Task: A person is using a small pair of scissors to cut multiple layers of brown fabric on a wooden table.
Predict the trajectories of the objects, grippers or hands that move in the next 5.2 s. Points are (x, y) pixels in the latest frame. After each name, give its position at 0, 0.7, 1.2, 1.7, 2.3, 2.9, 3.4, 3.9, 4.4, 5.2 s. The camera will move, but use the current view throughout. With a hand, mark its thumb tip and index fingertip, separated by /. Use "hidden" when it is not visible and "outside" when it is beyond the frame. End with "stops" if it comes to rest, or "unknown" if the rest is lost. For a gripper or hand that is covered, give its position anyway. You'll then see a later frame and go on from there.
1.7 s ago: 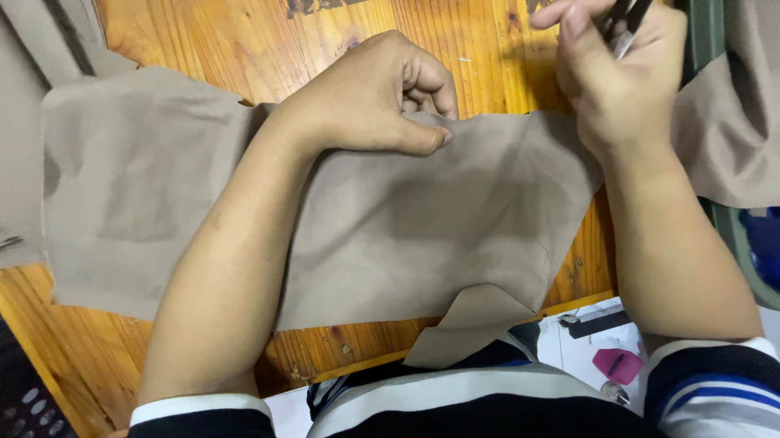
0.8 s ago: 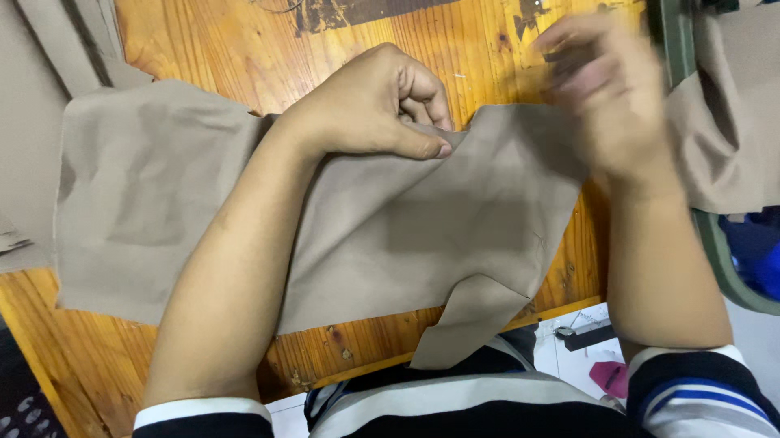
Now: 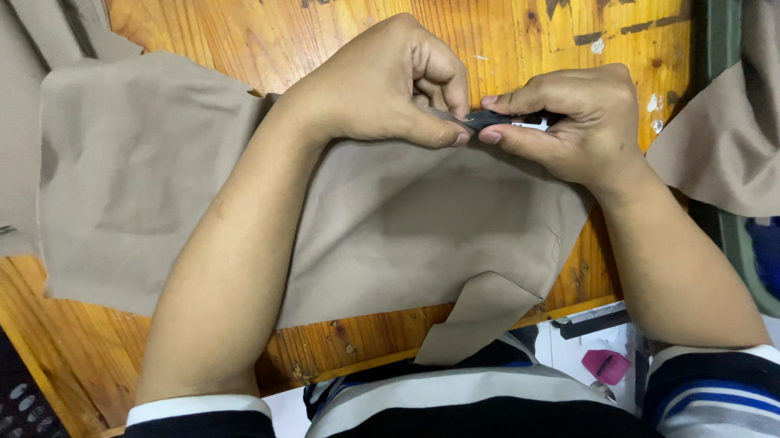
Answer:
small black thread snips: (505, 119) (503, 120) (504, 119) (498, 119) (497, 120) (506, 118) (528, 104) (532, 146) (529, 136) (497, 135)
brown fabric panel: (347, 207) (347, 208) (347, 208) (348, 207) (347, 208) (347, 209) (349, 208) (362, 221) (363, 228) (353, 227)
left hand: (461, 136)/(463, 130) (459, 138)/(460, 132) (457, 139)/(457, 133) (463, 135)/(458, 132) (471, 138)/(459, 135) (459, 136)/(460, 133) (462, 140)/(466, 131) (454, 162)/(438, 141) (448, 161)/(452, 145) (437, 148)/(453, 135)
right hand: (477, 134)/(493, 106) (472, 137)/(487, 105) (470, 139)/(494, 106) (468, 133)/(484, 107) (467, 138)/(486, 103) (475, 136)/(493, 106) (496, 115)/(505, 84) (491, 164)/(506, 158) (500, 154)/(499, 129) (468, 152)/(475, 124)

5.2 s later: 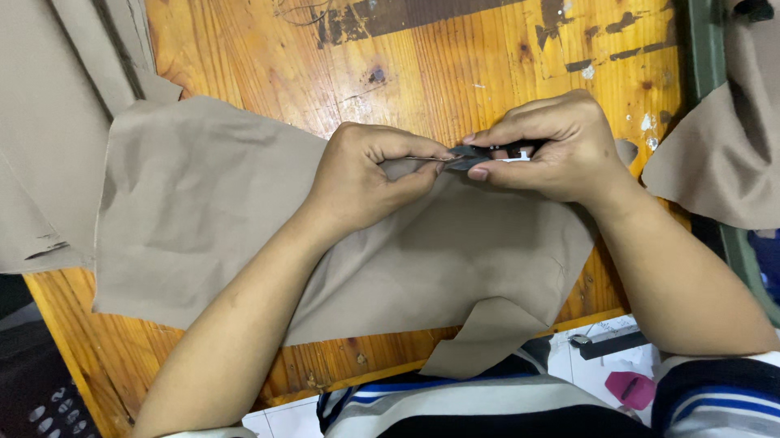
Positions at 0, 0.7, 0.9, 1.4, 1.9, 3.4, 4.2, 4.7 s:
right hand: (465, 171)/(471, 146) (463, 165)/(470, 151) (459, 168)/(472, 152) (460, 161)/(470, 148) (475, 167)/(465, 124) (457, 178)/(462, 149) (441, 167)/(454, 149) (448, 154)/(451, 143)

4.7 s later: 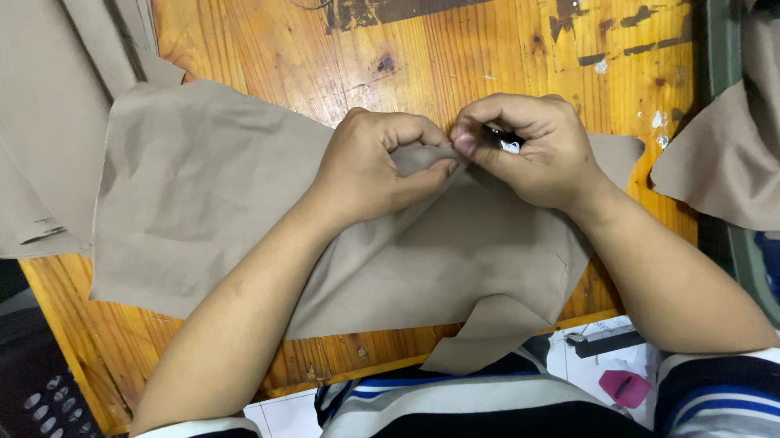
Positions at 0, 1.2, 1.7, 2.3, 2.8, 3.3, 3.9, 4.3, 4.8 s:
small black thread snips: (502, 139) (492, 133) (482, 140) (478, 139) (479, 139) (478, 140) (476, 141) (474, 142) (471, 144)
left hand: (449, 161)/(450, 153) (436, 166)/(440, 103) (431, 159)/(432, 93) (438, 159)/(436, 90) (435, 162)/(438, 103) (439, 159)/(439, 106) (441, 161)/(440, 110) stops
right hand: (457, 145)/(460, 134) (477, 145)/(461, 126) (463, 159)/(458, 123) (459, 154)/(456, 128) (462, 151)/(460, 135) (458, 154)/(454, 132) (458, 151)/(457, 132) (454, 159)/(452, 132) (447, 157)/(448, 138)

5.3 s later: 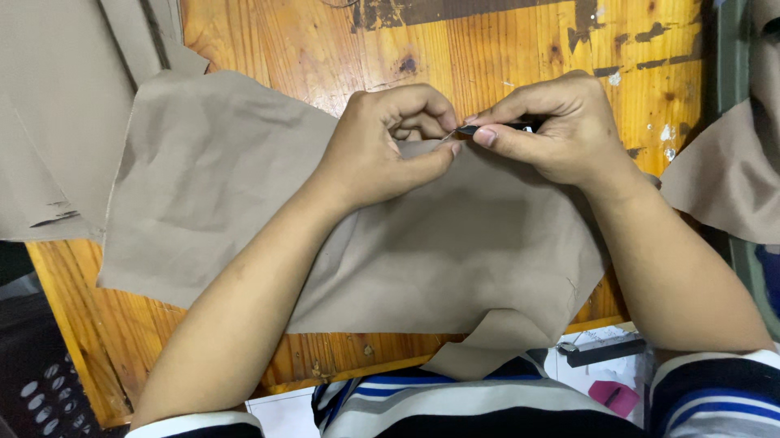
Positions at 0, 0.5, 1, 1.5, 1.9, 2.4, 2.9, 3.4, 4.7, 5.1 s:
small black thread snips: (500, 127) (499, 129) (496, 127) (494, 134) (491, 132) (486, 133) (488, 134) (483, 134) (490, 133) (518, 163)
brown fabric panel: (366, 227) (366, 226) (363, 227) (361, 225) (360, 225) (360, 226) (361, 226) (360, 226) (361, 228) (376, 247)
left hand: (453, 145)/(451, 135) (451, 115)/(445, 126) (447, 149)/(449, 129) (446, 155)/(448, 106) (446, 157)/(442, 104) (447, 157)/(445, 101) (451, 158)/(446, 101) (451, 158)/(444, 95) (448, 159)/(443, 90) (428, 193)/(415, 150)
right hand: (474, 137)/(479, 127) (473, 143)/(471, 128) (475, 137)/(473, 127) (471, 150)/(466, 132) (472, 144)/(468, 131) (469, 143)/(465, 133) (469, 146)/(465, 133) (464, 148)/(460, 133) (477, 168)/(460, 117) (486, 192)/(486, 184)

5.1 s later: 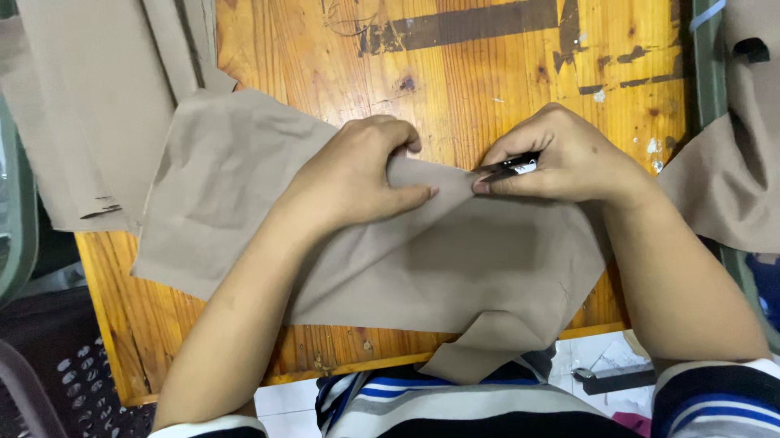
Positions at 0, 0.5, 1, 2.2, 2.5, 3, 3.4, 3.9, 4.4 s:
small black thread snips: (506, 167) (523, 173) (476, 128) (462, 158) (460, 159) (465, 152) (456, 159) (461, 148) (449, 161)
left hand: (423, 192)/(413, 155) (423, 199)/(406, 190) (415, 174)/(426, 162) (426, 176)/(432, 164) (424, 177)/(428, 168) (427, 176)/(429, 171) (426, 176)/(432, 164) (427, 179)/(428, 171) (431, 180)/(425, 179)
right hand: (477, 193)/(477, 186) (500, 211)/(488, 192) (448, 151)/(438, 102) (441, 175)/(433, 150) (442, 174)/(434, 153) (446, 167)/(438, 147) (436, 174)/(428, 150) (443, 160)/(437, 142) (429, 179)/(424, 154)

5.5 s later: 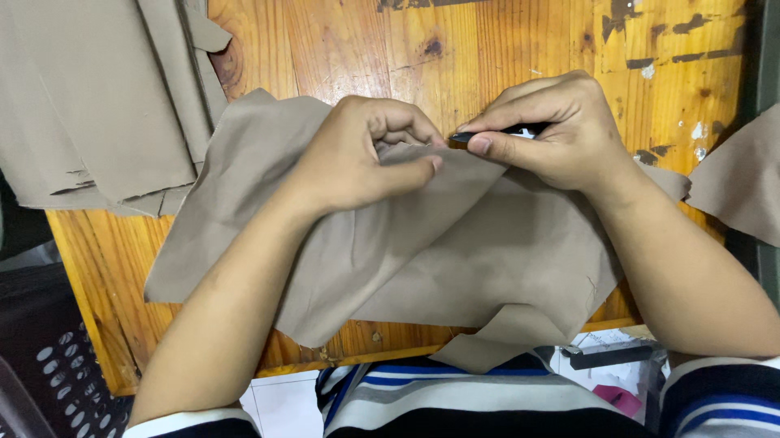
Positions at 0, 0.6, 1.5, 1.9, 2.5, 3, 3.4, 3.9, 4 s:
small black thread snips: (497, 133) (480, 146) (487, 139) (478, 147) (479, 148) (488, 136) (525, 135) (534, 117) (532, 108)
brown fabric panel: (384, 227) (384, 227) (387, 231) (386, 232) (388, 232) (389, 232) (396, 234) (406, 233) (406, 234)
left hand: (438, 163)/(442, 154) (445, 162)/(447, 171) (452, 172)/(429, 118) (465, 170)/(435, 111) (461, 168)/(443, 114) (462, 172)/(445, 115) (456, 170)/(444, 103) (459, 165)/(450, 106) (460, 165)/(451, 110)
right hand: (467, 144)/(467, 130) (453, 166)/(449, 136) (458, 160)/(454, 127) (453, 168)/(446, 137) (453, 171)/(447, 138) (461, 151)/(460, 134) (492, 163)/(505, 128) (490, 134)/(515, 109) (496, 122)/(522, 99)

